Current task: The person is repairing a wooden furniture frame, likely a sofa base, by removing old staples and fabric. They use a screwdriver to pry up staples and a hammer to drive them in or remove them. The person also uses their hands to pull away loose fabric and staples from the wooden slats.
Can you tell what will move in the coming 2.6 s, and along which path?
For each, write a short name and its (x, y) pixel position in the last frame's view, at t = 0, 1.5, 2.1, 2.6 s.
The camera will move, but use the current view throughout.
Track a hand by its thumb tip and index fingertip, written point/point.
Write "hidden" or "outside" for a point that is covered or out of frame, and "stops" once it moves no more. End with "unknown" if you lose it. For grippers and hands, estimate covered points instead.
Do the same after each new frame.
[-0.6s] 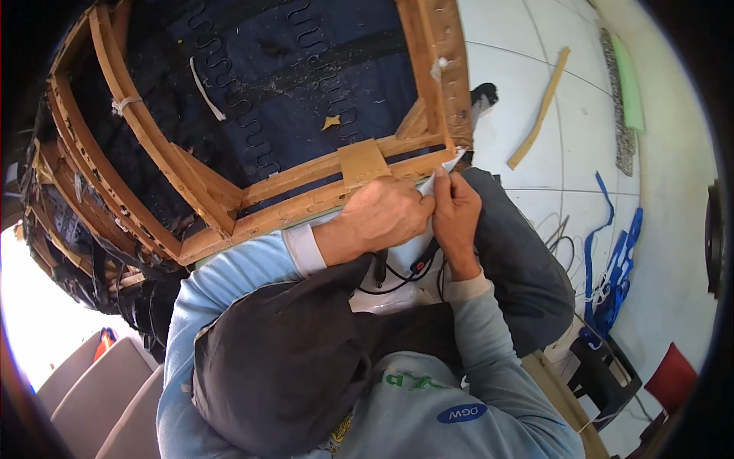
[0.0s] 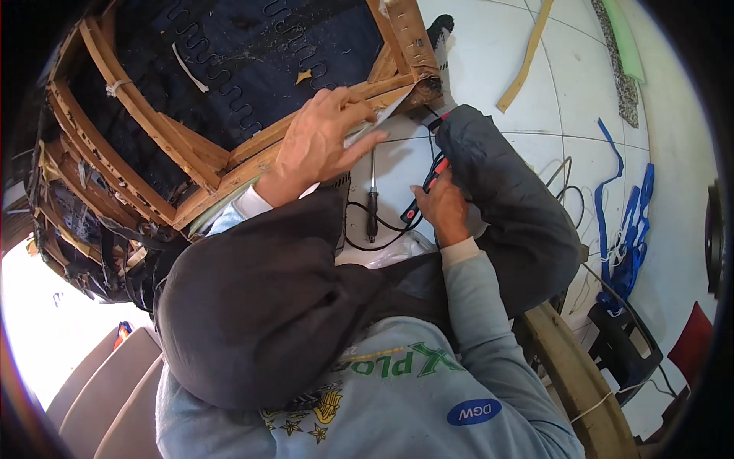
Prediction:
black-handled screwdriver: (373, 197) (348, 184) (347, 185) (337, 179)
brown and grey upholstery fabric strip: (382, 117) (307, 169) stops
left hand: (377, 139)/(369, 118) (290, 171)/(278, 152) (305, 172)/(279, 149) (304, 164)/(279, 152)
right hand: (420, 190)/(447, 171) (364, 198)/(356, 178) (360, 200)/(353, 181) (347, 195)/(343, 176)

